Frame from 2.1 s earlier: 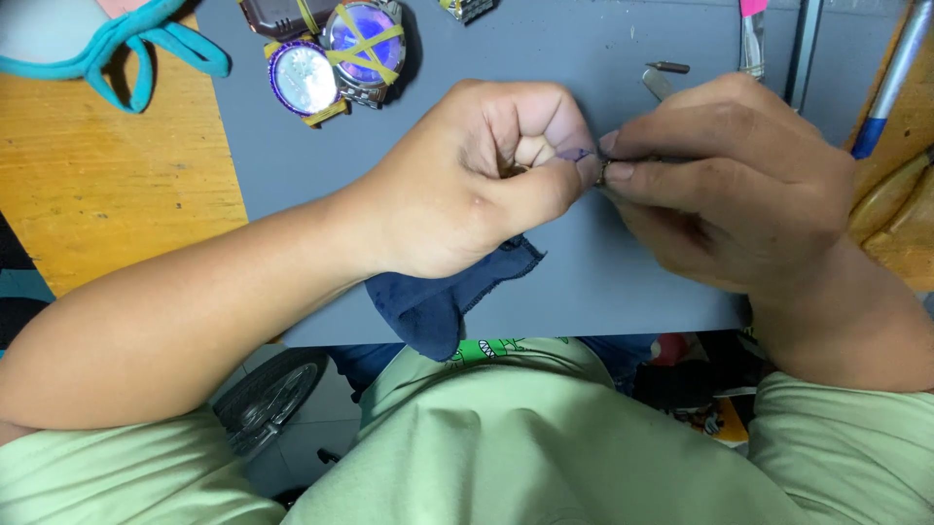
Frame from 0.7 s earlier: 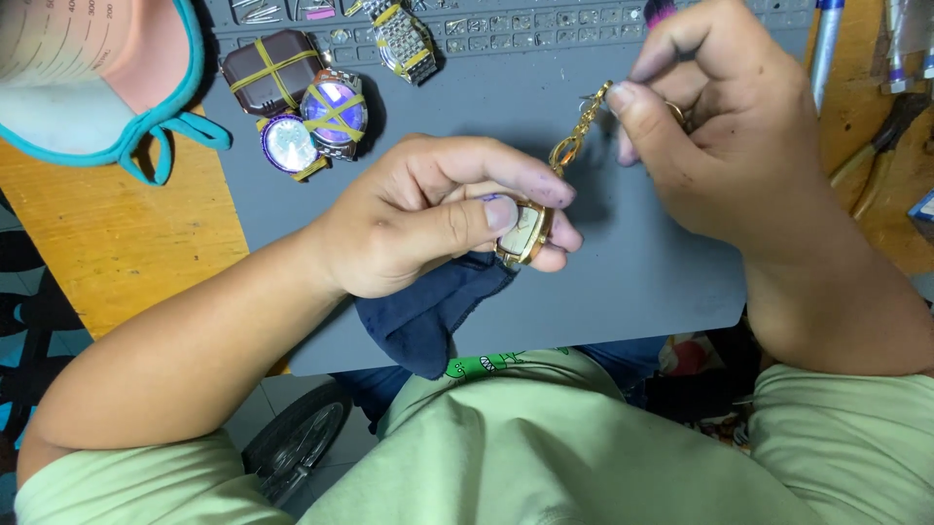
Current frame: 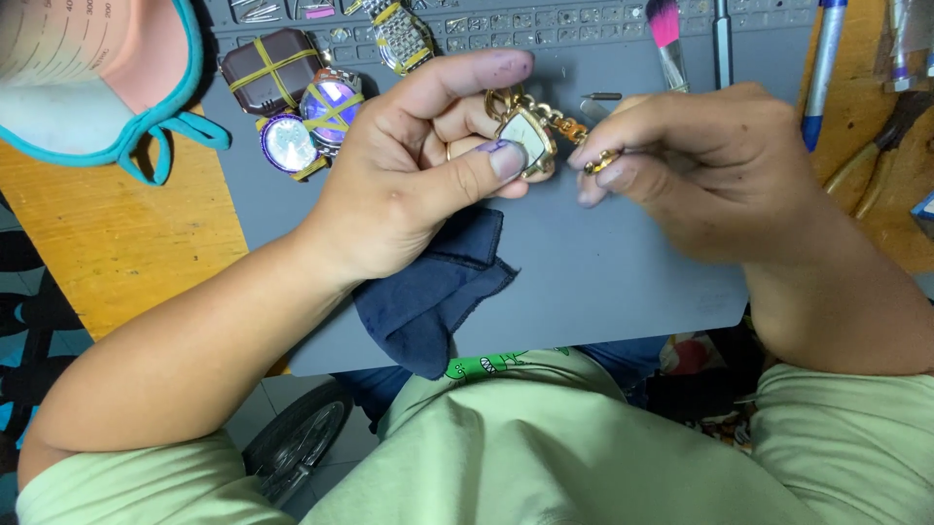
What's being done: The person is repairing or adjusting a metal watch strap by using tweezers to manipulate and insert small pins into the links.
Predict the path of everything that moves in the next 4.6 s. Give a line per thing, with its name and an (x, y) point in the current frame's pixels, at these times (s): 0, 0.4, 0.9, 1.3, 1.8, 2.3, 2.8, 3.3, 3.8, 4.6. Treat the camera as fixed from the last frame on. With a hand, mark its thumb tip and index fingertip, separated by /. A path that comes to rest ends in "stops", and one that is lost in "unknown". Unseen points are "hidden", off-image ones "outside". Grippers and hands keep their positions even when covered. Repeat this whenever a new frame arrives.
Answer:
gold watch with link strap: (525, 140) (542, 176) (522, 180) (530, 187) (529, 193) (552, 211) (541, 201) (534, 212) (550, 203) (537, 171)
metal tweezers: (595, 111) (595, 111) (595, 111) (595, 111) (595, 111) (595, 111) (595, 111) (595, 111) (595, 111) outside
left hand: (510, 164)/(522, 65) (534, 211)/(524, 164) (508, 179)/(514, 200) (525, 190)/(502, 217) (534, 202)/(550, 195) (534, 210)/(559, 191) (535, 202)/(553, 195) (534, 218)/(547, 216) (528, 217)/(539, 212) (515, 186)/(529, 179)
right hand: (601, 164)/(582, 161) (613, 158)/(582, 176) (605, 156)/(576, 194) (592, 171)/(562, 204) (573, 211)/(581, 208) (564, 215)/(588, 187) (557, 203)/(593, 190) (550, 232)/(583, 200) (614, 151)/(632, 92) outside

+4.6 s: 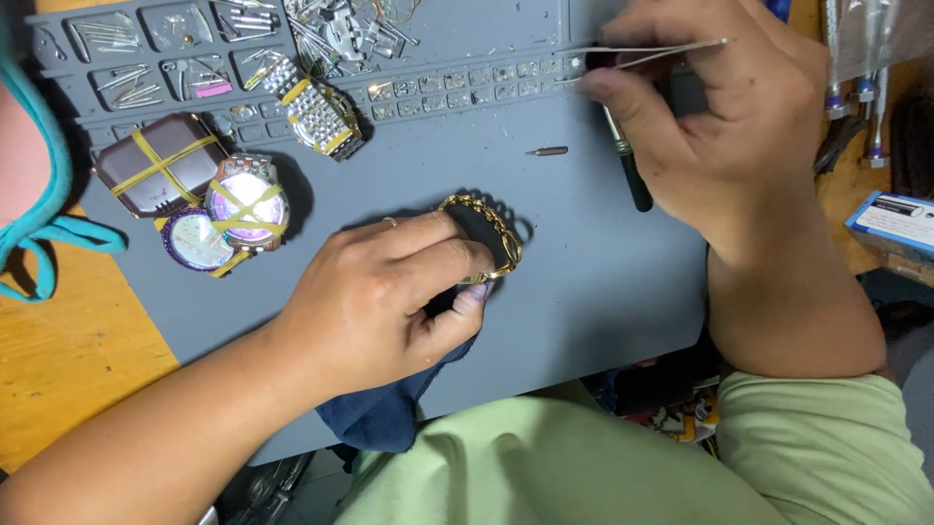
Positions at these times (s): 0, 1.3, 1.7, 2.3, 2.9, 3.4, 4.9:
gold watch with link strap: (499, 260) (496, 257) (493, 256) (496, 256) (497, 257) (454, 270) (428, 280)
metal tweezers: (649, 54) hidden hidden (581, 146) (558, 178) (519, 308) (625, 258)
left hand: (476, 278)/(492, 269) (466, 279)/(476, 271) (464, 279)/(465, 274) (465, 280)/(467, 274) (469, 278)/(467, 270) (451, 295)/(457, 274) (434, 306)/(444, 303)

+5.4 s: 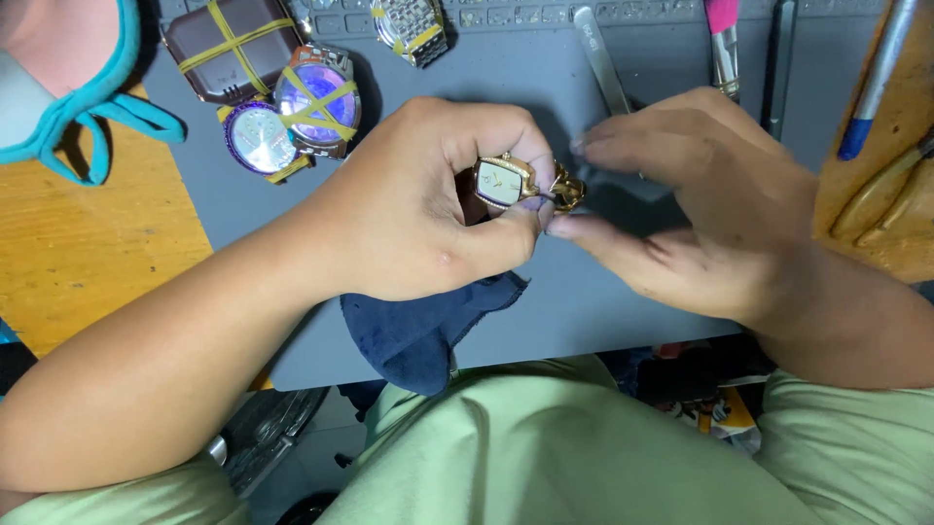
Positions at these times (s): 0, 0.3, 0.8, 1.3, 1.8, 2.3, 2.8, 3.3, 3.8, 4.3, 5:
gold watch with link strap: (506, 182) (503, 180) (511, 170) (527, 175) (528, 180) (529, 182) (529, 182) (527, 180) (526, 187) (529, 192) (541, 191)
left hand: (517, 218)/(537, 210) (527, 215)/(532, 209) (515, 185)/(542, 192) (547, 194)/(554, 203) (544, 200)/(551, 212) (545, 203)/(549, 216) (549, 205)/(548, 217) (547, 202)/(542, 216) (543, 208)/(535, 226) (544, 217)/(544, 229) (551, 216)/(548, 213)
right hand: (548, 229)/(593, 154) (547, 210)/(568, 178) (565, 194)/(584, 171) (572, 172)/(587, 160) (575, 186)/(580, 164) (570, 190)/(578, 164) (571, 190)/(577, 168) (566, 192)/(579, 167) (568, 200)/(565, 165) (569, 199)/(571, 185) (574, 207)/(583, 194)

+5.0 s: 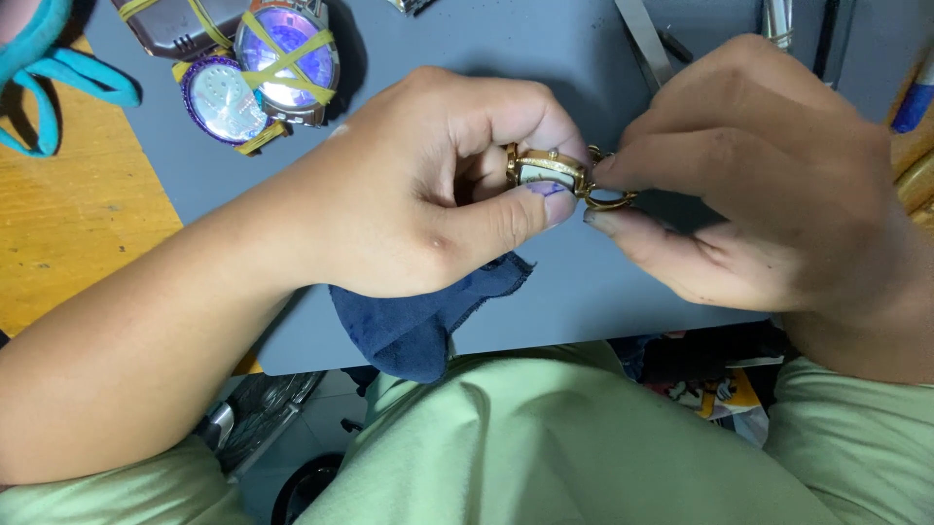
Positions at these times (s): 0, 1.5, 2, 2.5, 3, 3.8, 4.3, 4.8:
gold watch with link strap: (552, 171) (584, 157) (580, 154) (583, 154) (573, 159) (567, 165) (565, 167) (563, 171)
small dark screwdriver bit: (677, 47) (677, 47) (677, 47) (658, 92) (635, 146) (605, 166) (601, 168) (595, 175)
left hand: (563, 203)/(559, 199) (569, 176)/(578, 153) (577, 172)/(583, 144) (580, 173)/(577, 145) (569, 180)/(569, 155) (574, 179)/(563, 153) (575, 176)/(561, 152) (568, 178)/(546, 160)
right hand: (589, 190)/(602, 174) outside/(873, 49) (716, 51)/(706, 35) (732, 79)/(709, 100) (633, 136)/(652, 116) (610, 151)/(611, 148) (600, 147)/(606, 148) (597, 143)/(597, 160)

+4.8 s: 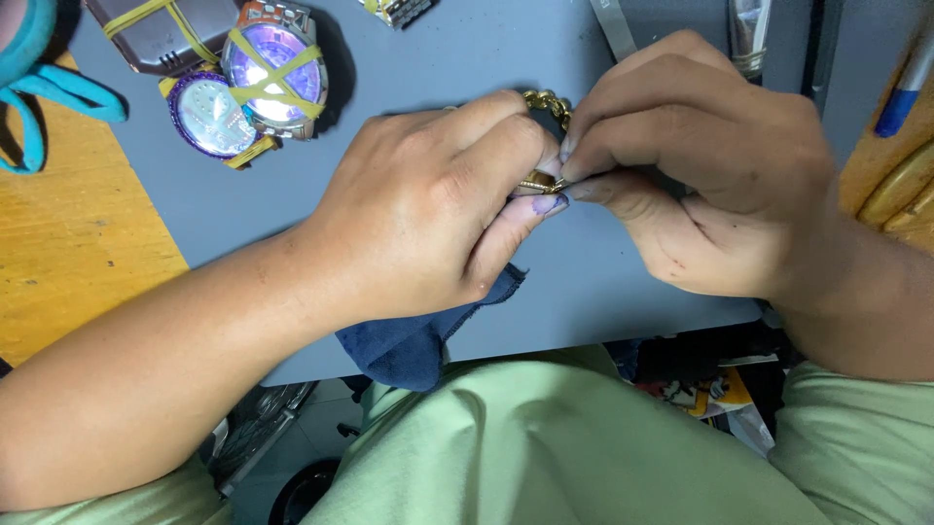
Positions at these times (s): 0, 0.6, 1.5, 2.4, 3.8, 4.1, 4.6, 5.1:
gold watch with link strap: (541, 179) (538, 183) (538, 180) (533, 177) (524, 139) (544, 148) (570, 182) (575, 187)
small dark screwdriver bit: (574, 182) hidden hidden (571, 178) (621, 149) (615, 159) (614, 173) (612, 175)
left hand: (547, 187)/(524, 168) (551, 187)/(527, 170) (548, 188)/(521, 171) (538, 190)/(531, 163) (518, 81)/(548, 137) (529, 111)/(568, 133) (559, 155)/(579, 157) (554, 162)/(585, 157)
right hand: (573, 151)/(574, 168) (575, 170)/(570, 170) (574, 172)/(567, 168) (573, 143)/(575, 162) (628, 154)/(673, 144) (607, 180)/(645, 167) (602, 194)/(652, 170) (601, 195)/(654, 182)

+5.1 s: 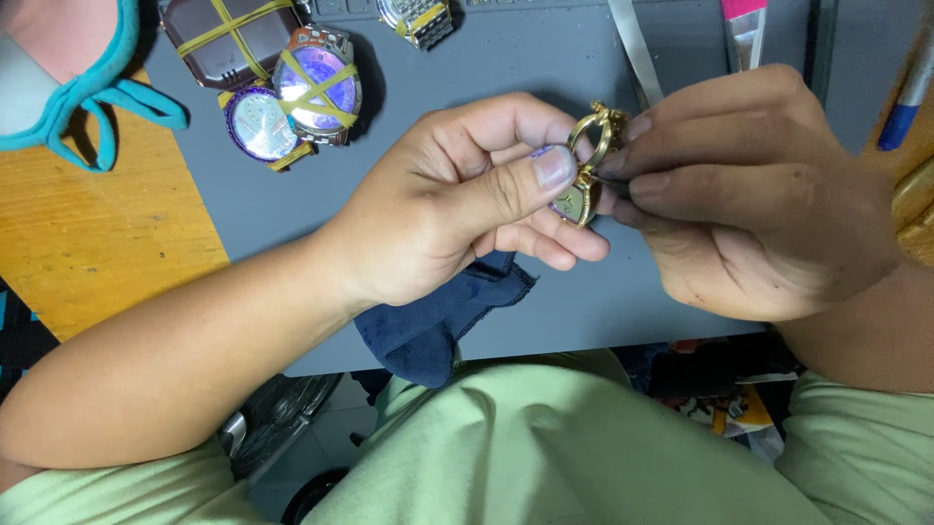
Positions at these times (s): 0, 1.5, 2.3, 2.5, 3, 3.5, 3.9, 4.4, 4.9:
small dark screwdriver bit: (613, 184) (613, 179) (617, 175) (615, 176) (617, 172) (606, 168) (596, 164) (590, 167) (586, 168)
left hand: (559, 170)/(587, 168) (558, 165)/(583, 168) (553, 159)/(580, 169) (559, 161)/(577, 170) (559, 161)/(577, 171) (556, 160)/(564, 166) (551, 160)/(556, 171) (547, 170)/(549, 176) (547, 172)/(548, 176)
right hand: (603, 202)/(648, 190) (590, 195)/(649, 184) (604, 189)/(658, 178) (600, 194)/(654, 180) (594, 182)/(650, 175) (590, 170)/(636, 174) (607, 137)/(625, 160) (601, 130)/(613, 168) (605, 136)/(612, 167)

